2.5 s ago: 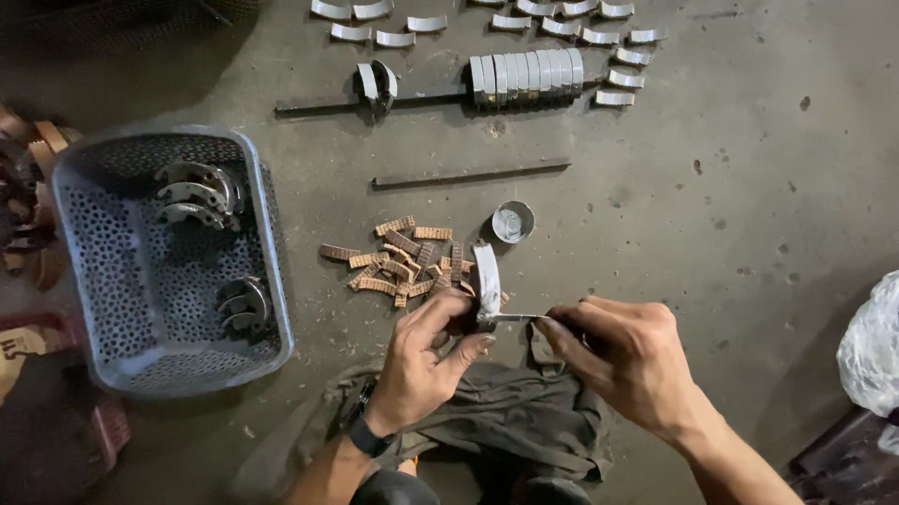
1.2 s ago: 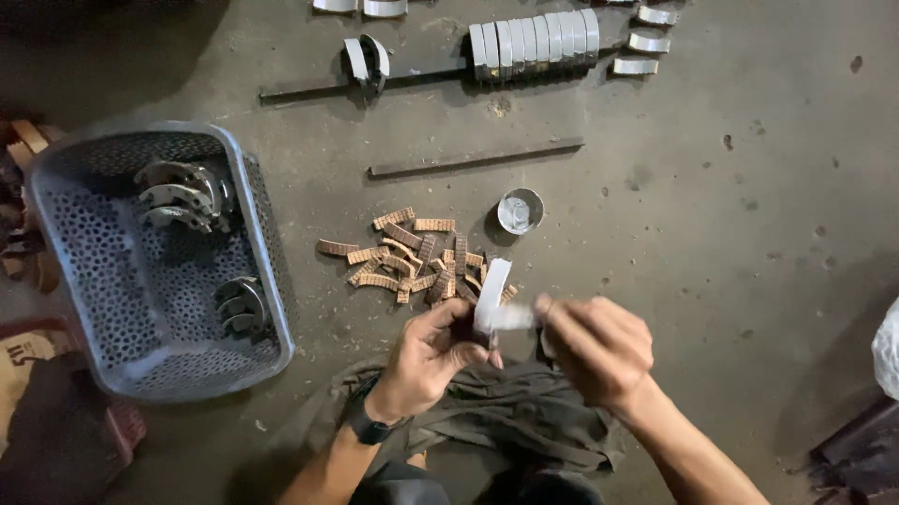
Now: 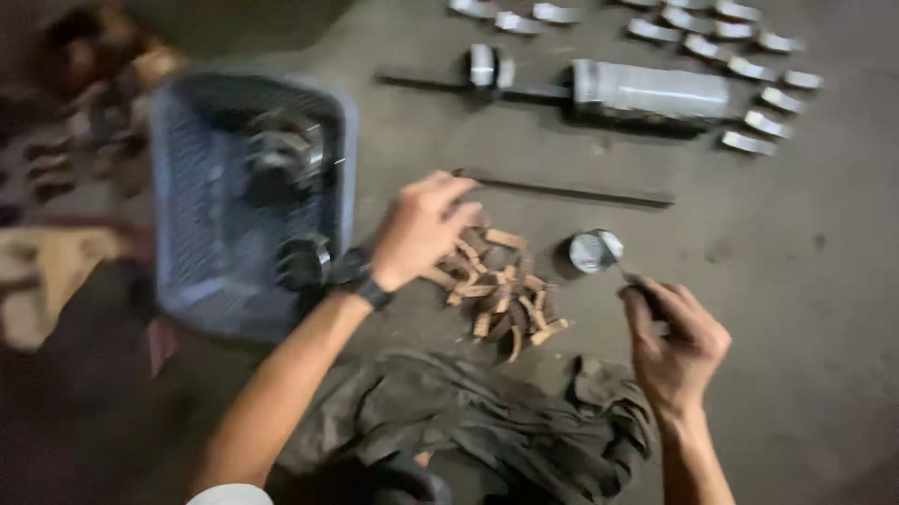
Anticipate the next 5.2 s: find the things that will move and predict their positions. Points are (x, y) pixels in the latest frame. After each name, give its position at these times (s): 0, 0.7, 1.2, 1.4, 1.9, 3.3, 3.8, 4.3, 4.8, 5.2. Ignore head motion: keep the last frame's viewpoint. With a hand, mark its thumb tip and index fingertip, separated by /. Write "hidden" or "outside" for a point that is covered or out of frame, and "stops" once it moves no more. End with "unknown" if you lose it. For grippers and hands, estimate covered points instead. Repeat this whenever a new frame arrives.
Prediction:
small metal spatula: (628, 278) (606, 298) (617, 355) (602, 376) (628, 383) (675, 360) (675, 286) (648, 279) (605, 275) (607, 295)
curved metal brake shoe: hidden (315, 254) (545, 323) (567, 326) (567, 327) (578, 344) (564, 145) (596, 99) stops
left hand: (472, 204)/(469, 184) (324, 271)/(316, 258) (535, 373)/(537, 337) (553, 382)/(544, 343) (553, 377)/(545, 342) (552, 393)/(555, 366) (556, 176)/(556, 160) (556, 154)/(557, 145) (306, 256)/(295, 247) (354, 291)/(328, 288)
right hand: (632, 291)/(634, 281) (606, 307)/(624, 290) (641, 370)/(630, 365) (618, 389)/(610, 388) (649, 400)/(646, 385) (685, 369)/(673, 359) (675, 303)/(678, 288) (652, 299)/(652, 284) (611, 288)/(621, 273) (609, 311)/(619, 295)

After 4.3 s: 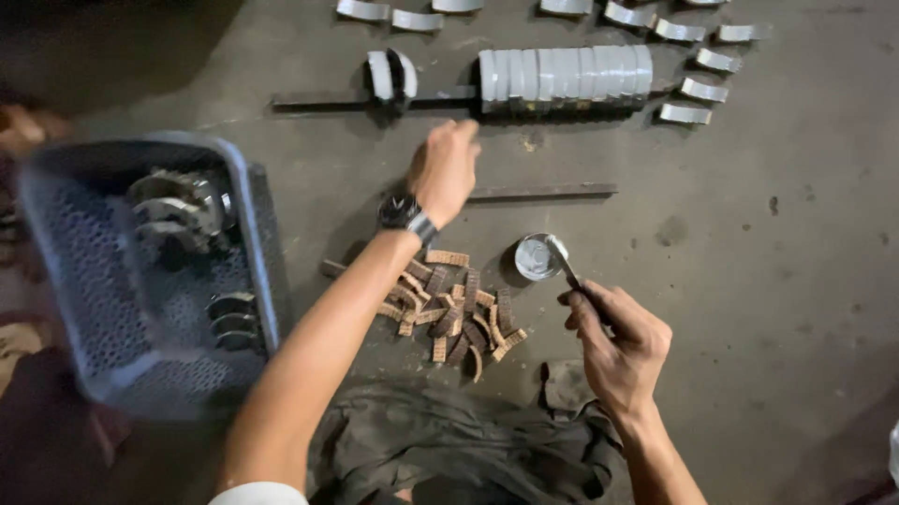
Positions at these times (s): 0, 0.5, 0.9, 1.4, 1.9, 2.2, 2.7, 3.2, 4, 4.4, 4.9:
small metal spatula: (572, 275) (520, 286) (521, 313) (548, 364) (545, 431) (555, 407) (557, 444) (569, 419) (575, 399) (629, 338) (595, 354)
curved metal brake shoe: (236, 339) (236, 339) (235, 330) (279, 390) (494, 400) (494, 401) (497, 425) (513, 440) (518, 429) (504, 294) (491, 100)
left hand: (466, 144)/(466, 133) (208, 311)/(194, 303) (281, 329)/(254, 331) (271, 430)/(292, 404) (496, 456)/(485, 420) (494, 450)/(481, 414) (494, 461)/(476, 426) (492, 462)/(486, 430) (501, 463)/(514, 436) (493, 316)/(493, 302) (494, 131)/(485, 118)
right hand: (578, 296)/(576, 280) (528, 299)/(536, 282) (526, 330)/(533, 311) (552, 378)/(569, 358) (563, 445)/(557, 436) (563, 429)/(554, 418) (570, 464)/(568, 445) (589, 442)/(582, 415) (581, 410)/(578, 401) (635, 357)/(637, 337) (601, 369)/(601, 349)

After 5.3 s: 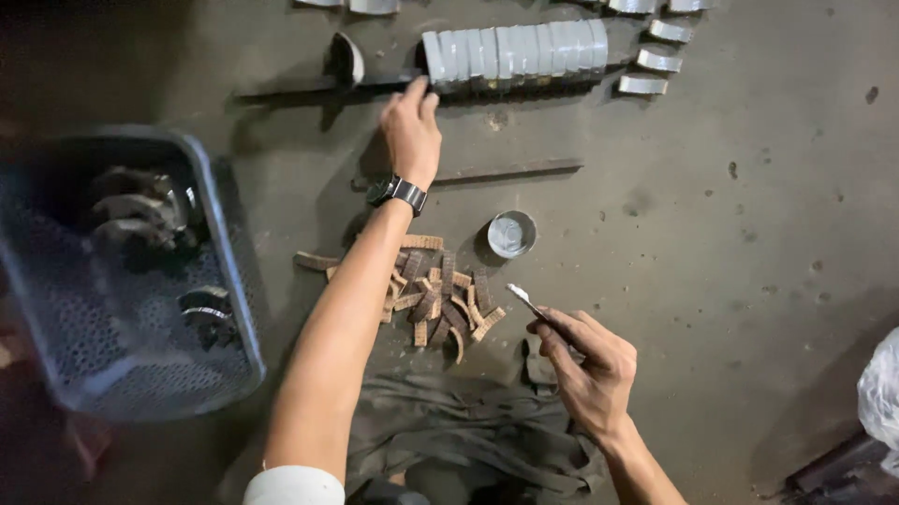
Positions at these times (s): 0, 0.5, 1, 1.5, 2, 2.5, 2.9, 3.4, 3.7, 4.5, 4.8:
small metal spatula: (538, 311) (527, 275) (490, 306) (518, 378) (502, 366) (503, 405) (524, 373) (583, 336) (523, 318) (555, 250) (541, 245)
curved metal brake shoe: hidden (173, 302) (167, 336) (419, 356) (433, 363) (444, 373) (462, 394) (462, 377) (461, 348) (425, 54) (425, 54)
left hand: (430, 98)/(420, 82) (198, 287)/(185, 287) (178, 337)/(189, 331) (438, 401)/(433, 364) (441, 411)/(431, 379) (447, 418)/(427, 383) (447, 430)/(441, 399) (455, 422)/(461, 390) (453, 395)/(468, 369) (417, 104)/(404, 88) (505, 271)/(500, 190)
right hand: (545, 327)/(544, 308) (533, 291)/(539, 275) (494, 322)/(497, 299) (533, 401)/(531, 382) (512, 384)/(508, 372) (519, 425)/(517, 406) (544, 391)/(535, 373) (586, 353)/(578, 345) (541, 325)/(540, 312) (561, 265)/(571, 245) (559, 253)/(559, 257)

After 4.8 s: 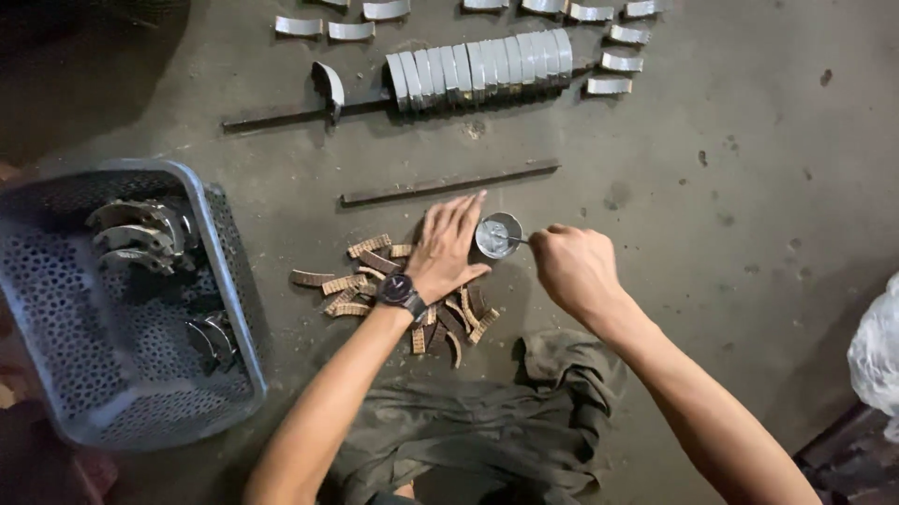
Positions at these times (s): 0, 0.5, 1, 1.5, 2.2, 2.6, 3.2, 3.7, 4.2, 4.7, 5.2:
small metal spatula: (523, 240) (511, 258) (527, 247) (539, 262) (536, 343) (509, 352) (522, 387) (531, 366) (537, 342) (542, 294) (537, 302)
curved metal brake shoe: hidden hidden hidden (180, 341) (434, 351) (458, 355) (465, 372) (481, 392) (485, 386) (462, 350) (391, 74)
left hand: (492, 270)/(479, 192) (502, 261)/(483, 188) (218, 302)/(195, 299) (195, 350)/(197, 344) (443, 381)/(435, 346) (464, 392)/(452, 358) (471, 400)/(448, 367) (461, 409)/(458, 379) (457, 407)/(458, 378) (462, 383)/(466, 356) (398, 104)/(383, 86)
right hand: (540, 246)/(540, 250) (523, 261)/(515, 265) (534, 259)/(541, 258) (541, 271)/(555, 267) (556, 355)/(546, 352) (524, 365)/(516, 355) (538, 401)/(534, 385) (550, 380)/(546, 360) (549, 353)/(544, 351) (550, 322)/(548, 302) (540, 318)/(539, 295)

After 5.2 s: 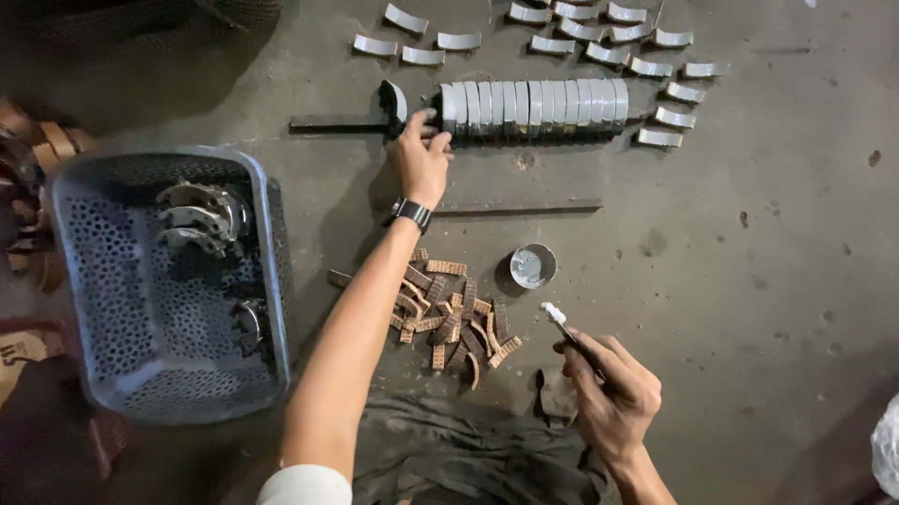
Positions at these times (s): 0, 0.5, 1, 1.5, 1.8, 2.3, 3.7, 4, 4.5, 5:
small metal spatula: (567, 334) (561, 306) (529, 312) (541, 343) (548, 407) (560, 378) (624, 344) (589, 351) (573, 364) (551, 337)
curved metal brake shoe: hidden hidden (235, 336) (263, 380) (475, 449) (497, 443) (511, 422) (430, 178) (441, 117) (409, 124)
left hand: (447, 133)/(436, 116) (366, 262)/(359, 247) (257, 348)/(252, 329) (313, 377)/(317, 364) (487, 430)/(471, 397) (496, 433)/(495, 407) (497, 431)/(501, 402) (434, 199)/(437, 190) (439, 148)/(433, 135) (224, 319)/(211, 310)
right hand: (569, 350)/(571, 327) (564, 324)/(567, 306) (536, 326)/(541, 311) (553, 356)/(556, 335) (570, 421)/(561, 413) (574, 397)/(566, 388) (624, 367)/(606, 364) (601, 370)/(591, 367) (581, 373)/(572, 375) (560, 349)/(557, 350)

